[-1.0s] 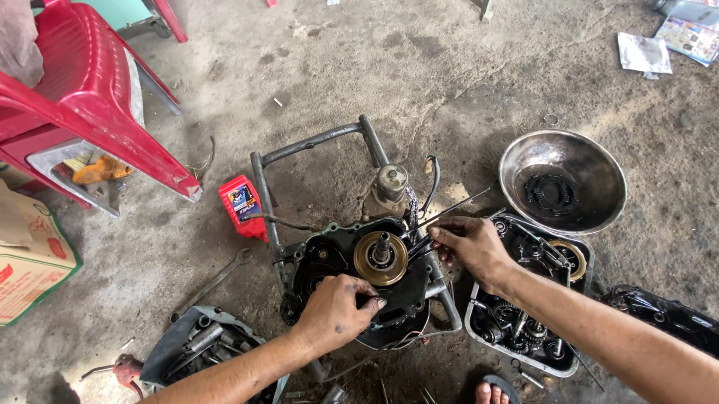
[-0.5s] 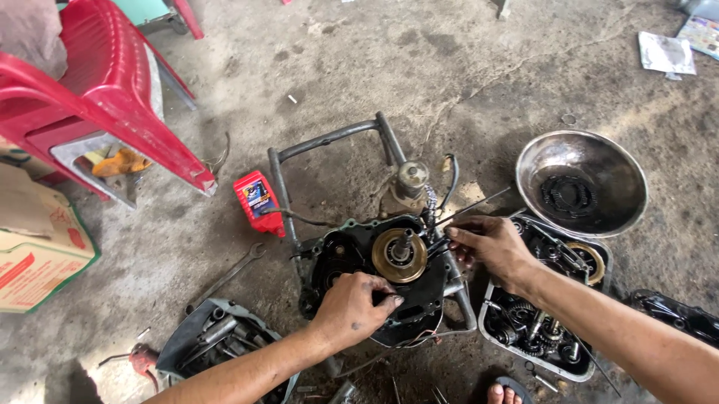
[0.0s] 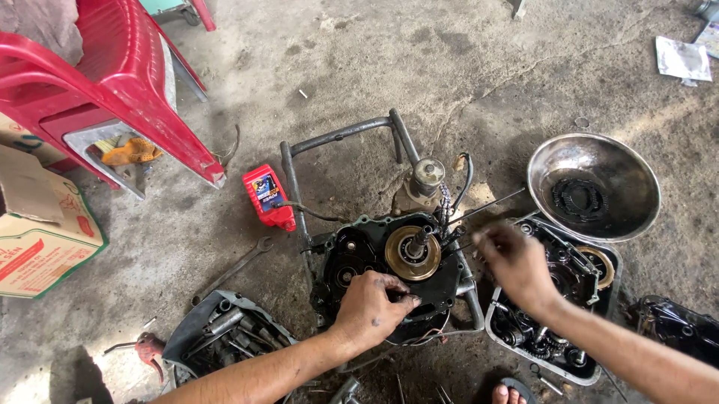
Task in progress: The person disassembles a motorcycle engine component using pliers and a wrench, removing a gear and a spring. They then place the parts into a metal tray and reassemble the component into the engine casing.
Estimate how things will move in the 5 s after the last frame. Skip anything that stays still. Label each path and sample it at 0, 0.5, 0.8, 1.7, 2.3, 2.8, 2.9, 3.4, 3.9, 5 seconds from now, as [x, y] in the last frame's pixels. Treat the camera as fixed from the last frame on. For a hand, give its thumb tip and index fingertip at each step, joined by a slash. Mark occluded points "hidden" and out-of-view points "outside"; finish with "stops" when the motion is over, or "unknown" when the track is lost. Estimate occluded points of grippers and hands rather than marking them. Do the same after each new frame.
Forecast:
black gasket strip: [449, 273] [449, 278] [449, 274] [460, 307] [430, 336] [403, 316] [403, 315] [395, 319] [388, 323] hidden
left hand: [417, 303]/[405, 303] [422, 302]/[405, 297] [418, 300]/[404, 295] [427, 330]/[417, 323] [393, 325]/[387, 310] [401, 318]/[390, 312] [399, 319]/[392, 318] [373, 403]/[369, 387] [374, 332]/[367, 312] [310, 347]/[309, 345]
right hand: [469, 242]/[472, 239] [450, 269]/[443, 258] [447, 266]/[448, 260] [472, 300]/[469, 291] [435, 377]/[428, 353] [417, 327]/[408, 301] [416, 327]/[410, 303] outside/[423, 384] [418, 335]/[414, 308] [374, 338]/[372, 319]

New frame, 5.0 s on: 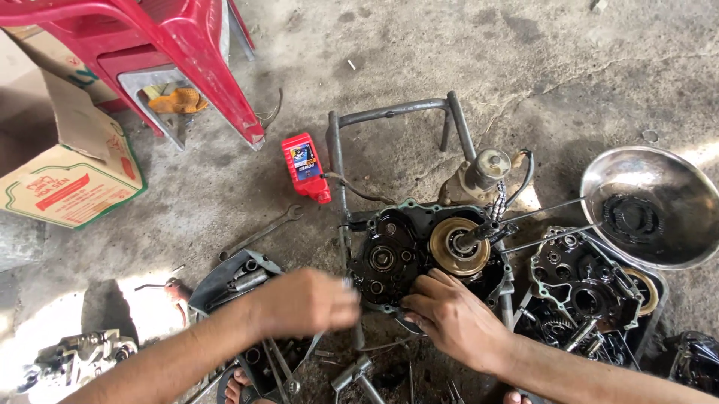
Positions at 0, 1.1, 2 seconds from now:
left hand: [341, 319]/[342, 317] [352, 329]/[351, 316] [353, 235]/[346, 248]
right hand: [409, 322]/[408, 303] [404, 368]/[396, 359] [423, 399]/[433, 383]

